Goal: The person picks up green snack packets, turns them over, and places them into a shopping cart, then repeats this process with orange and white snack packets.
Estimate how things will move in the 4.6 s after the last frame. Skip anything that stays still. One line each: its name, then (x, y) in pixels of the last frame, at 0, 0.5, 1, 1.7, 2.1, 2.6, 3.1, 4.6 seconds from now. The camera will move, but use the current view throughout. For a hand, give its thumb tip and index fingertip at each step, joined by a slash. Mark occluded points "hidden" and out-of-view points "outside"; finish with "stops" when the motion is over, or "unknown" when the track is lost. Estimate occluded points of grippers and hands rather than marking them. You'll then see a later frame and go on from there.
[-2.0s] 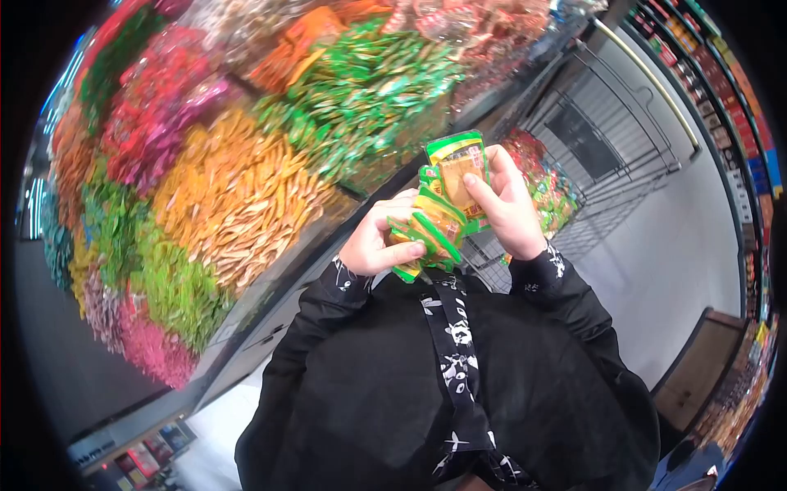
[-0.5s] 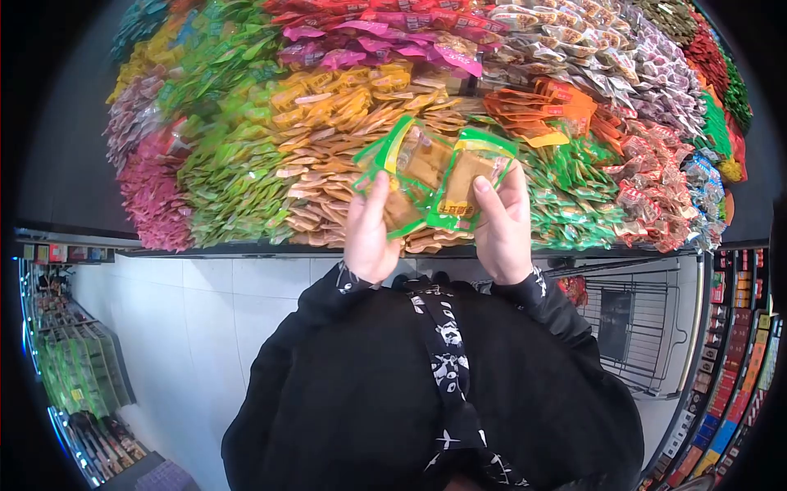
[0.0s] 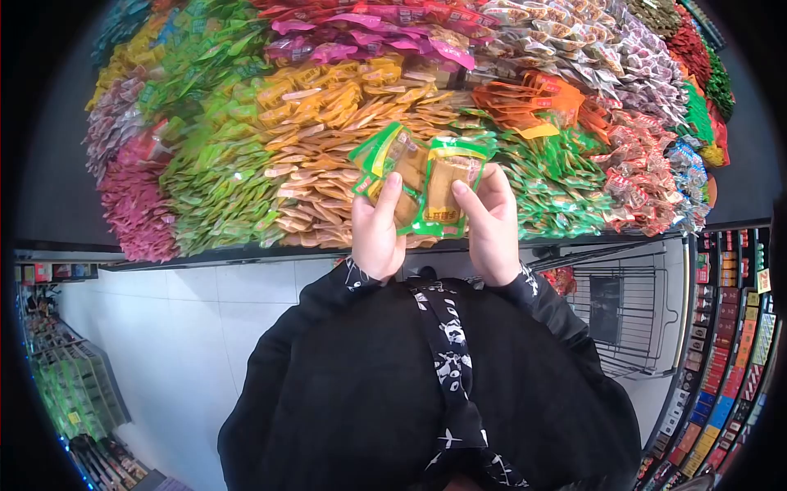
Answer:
bunch of green snack packets: (418, 180) (402, 173) (404, 188) (429, 212) (416, 209) (413, 196) (407, 202) (372, 179)
left hand: (390, 176)/(399, 159) (382, 174)/(382, 156) (387, 182)/(388, 164) (424, 223)/(424, 196) (409, 219)/(408, 191) (406, 214)/(403, 188) (400, 215)/(402, 186) (366, 189)/(362, 161)
right hand: (458, 182)/(465, 175) (502, 179)/(519, 153) (455, 190)/(450, 171) (449, 184)/(443, 161) (457, 152)/(451, 138) (489, 215)/(467, 175) (421, 167)/(417, 126) (404, 234)/(420, 193)

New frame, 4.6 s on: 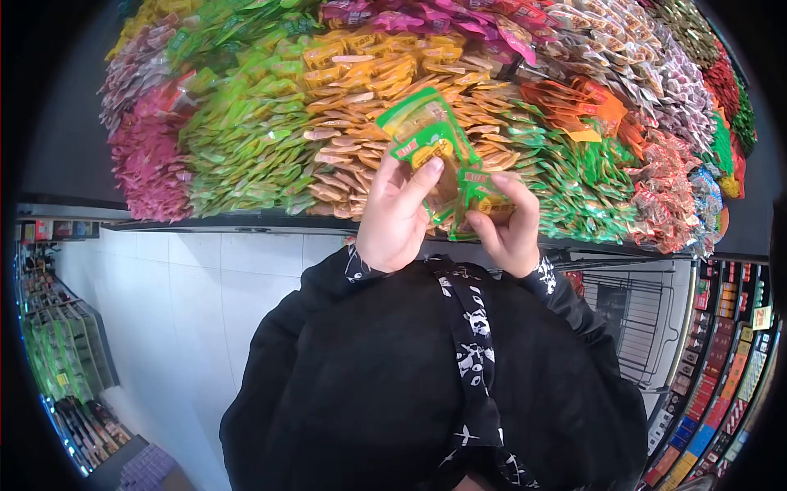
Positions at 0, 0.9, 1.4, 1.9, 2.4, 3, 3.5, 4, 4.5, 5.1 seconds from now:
bunch of green snack packets: (439, 153) (469, 173) (473, 186) (488, 173) (484, 173) (491, 188) (499, 158) (494, 162) (498, 161) (538, 151)
left hand: (432, 163)/(429, 133) (460, 160)/(455, 139) (424, 152)/(464, 140) (466, 174)/(471, 149) (465, 167)/(449, 127) (474, 204)/(478, 173) (468, 184)/(490, 174) (459, 167)/(473, 141) (447, 153)/(479, 143) (400, 128)/(499, 138)
right hand: (461, 215)/(491, 175) (495, 175)/(528, 132) (464, 195)/(515, 133) (551, 153)/(586, 117) (518, 172)/(548, 127) (510, 171)/(525, 105) (507, 137)/(532, 81) (513, 145)/(545, 107) (524, 140)/(556, 97) (589, 132)/(582, 104)

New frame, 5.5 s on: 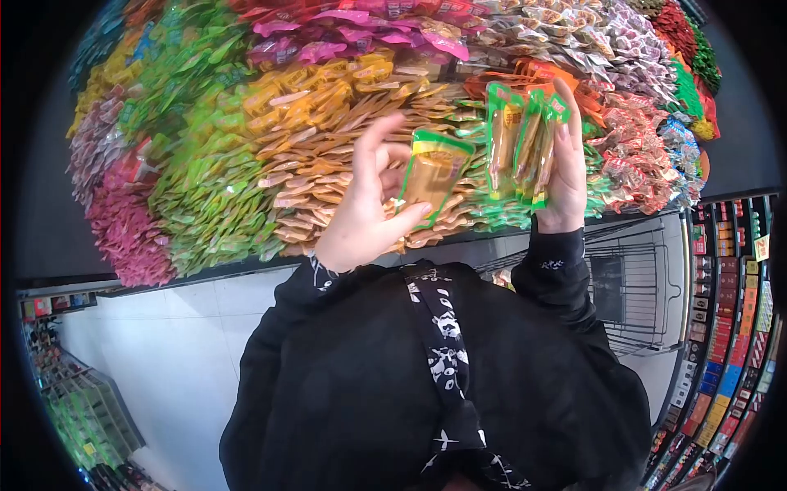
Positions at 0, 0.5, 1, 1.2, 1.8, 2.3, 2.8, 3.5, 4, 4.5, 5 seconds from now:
bunch of green snack packets: (507, 147) (453, 187) (491, 179) (490, 184) (441, 177) (415, 191) (462, 178) (504, 128) (459, 128) (396, 115) (436, 196)
green snack packet: hidden hidden hidden hidden hidden hidden hidden (505, 113) (476, 121) (566, 128) (539, 182)
left hand: (422, 197)/(382, 113) (406, 158)/(422, 145) (406, 133)/(474, 148) (404, 135)/(475, 151) (464, 215)/(440, 161) (428, 241)/(426, 176) (460, 218)/(455, 161) (496, 115)/(506, 109) (464, 123)/(470, 107) (398, 120)/(415, 100) (440, 212)/(448, 180)
right hand: (560, 120)/(553, 83) (479, 175)/(489, 120) (541, 156)/(539, 124) (542, 154)/(538, 121) (434, 191)/(455, 136) (424, 206)/(456, 128) (474, 204)/(485, 150) (512, 99)/(517, 77) (482, 98)/(496, 78) (583, 140)/(583, 119) (543, 193)/(544, 176)

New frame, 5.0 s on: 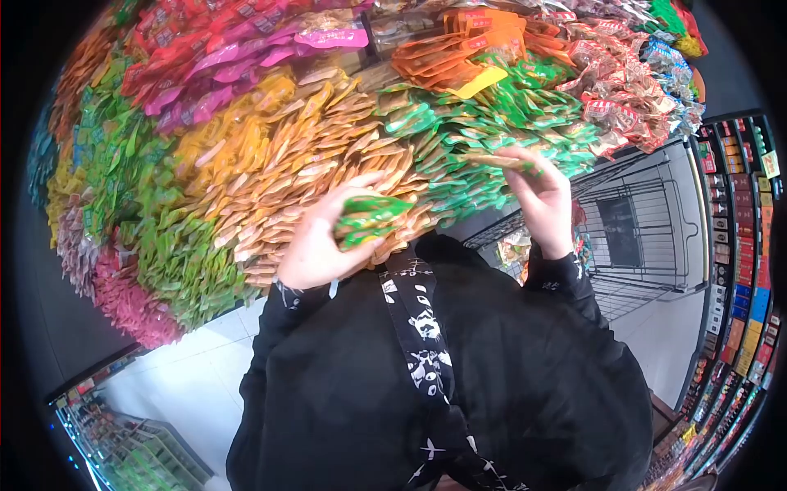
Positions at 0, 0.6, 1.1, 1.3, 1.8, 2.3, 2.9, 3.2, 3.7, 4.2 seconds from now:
bunch of green snack packets: (370, 220) (417, 227) (420, 232) (406, 235) (354, 250) (339, 270) (336, 278) (335, 273) (332, 271) (322, 270)
green snack packet: (498, 161) (488, 149) (487, 165) (485, 163) (472, 160) hidden hidden hidden hidden hidden
orange snack packet: hidden hidden hidden hidden hidden hidden hidden (397, 191) (316, 110) (328, 167)
left hand: (379, 237)/(379, 197) (416, 242)/(418, 200) (398, 251)/(405, 211) (391, 255)/(399, 215) (356, 279)/(361, 228) (344, 290)/(343, 247) (339, 297)/(336, 262) (338, 294)/(332, 259) (337, 294)/(334, 258) (328, 288)/(322, 256)
right hand: (505, 173)/(502, 152) (507, 164)/(506, 144) (512, 180)/(500, 158) (508, 176)/(492, 154) (481, 172)/(462, 152) (433, 198)/(416, 186) (411, 201)/(388, 191) (417, 201)/(396, 191) (360, 102)/(336, 93) (355, 166)/(336, 158)

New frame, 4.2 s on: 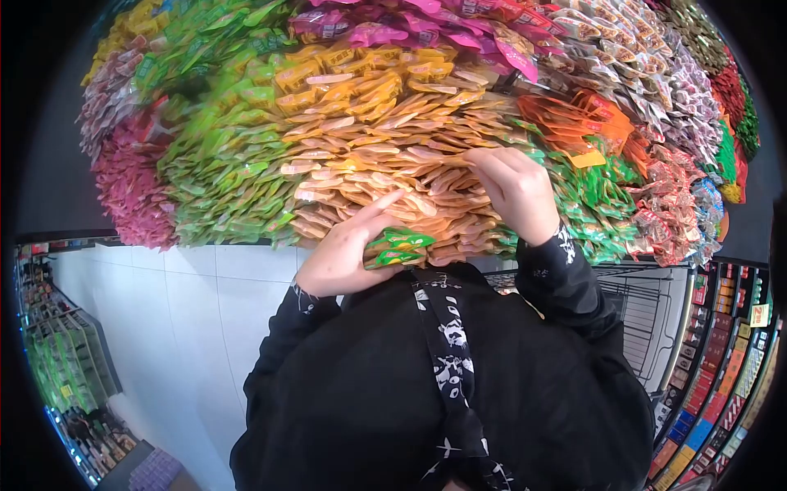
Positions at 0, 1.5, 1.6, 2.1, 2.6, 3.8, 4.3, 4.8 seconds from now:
bunch of green snack packets: (398, 248) (433, 234) (431, 235) (422, 242) (400, 243) (409, 235) (399, 243) (389, 241)
orange snack packet: hidden hidden hidden hidden (516, 205) (448, 166) (379, 185) hidden
left hand: (395, 268)/(405, 236) (433, 262)/(438, 226) (435, 261)/(444, 225) (420, 272)/(437, 227) (402, 270)/(418, 222) (394, 252)/(394, 216) (392, 257)/(388, 225) (377, 258)/(382, 220)
right hand: (481, 173)/(473, 158) (525, 230)/(521, 215) (521, 229)/(521, 208) (511, 207)/(508, 190) (546, 201)/(546, 192) (471, 183)/(474, 165) (406, 196)/(402, 187) (373, 190)/(373, 177)

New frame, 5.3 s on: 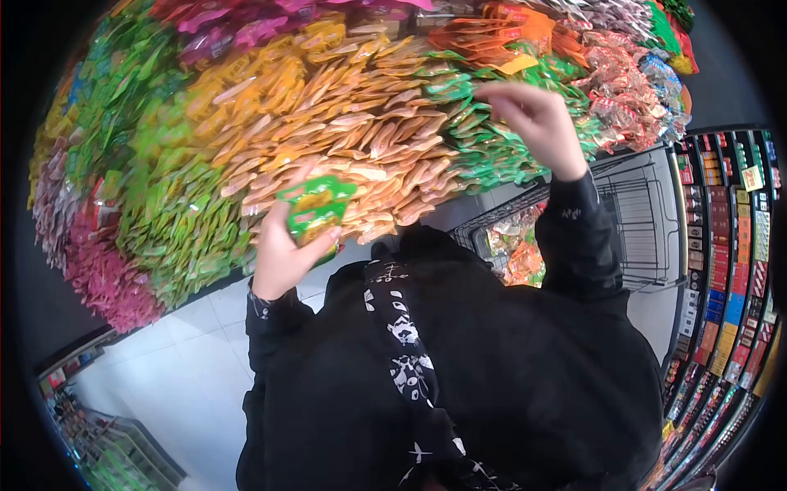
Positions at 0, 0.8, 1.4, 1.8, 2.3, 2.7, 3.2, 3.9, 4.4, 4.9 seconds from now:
bunch of green snack packets: (316, 209) (320, 221) (332, 214) (330, 210) (328, 213) (321, 220) (435, 211) (497, 124) (519, 170) (531, 183)
orange snack packet: hidden (424, 144) (312, 168) (300, 150) hidden hidden hidden hidden hidden hidden
left hand: (333, 227)/(313, 179) (316, 241)/(307, 202) (328, 236)/(314, 206) (320, 237)/(311, 197) (319, 242)/(308, 201) (318, 238)/(314, 201) (446, 238)/(442, 191) (522, 151)/(500, 120) (505, 198)/(503, 133) (531, 214)/(524, 151)
right hand: (492, 103)/(478, 93) (453, 111)/(450, 103) (346, 173)/(328, 159) (340, 149)/(319, 136) (341, 162)/(338, 156) (329, 167)/(328, 160) (434, 220)/(441, 153) (526, 133)/(527, 88) (525, 196)/(527, 149) (532, 196)/(535, 164)

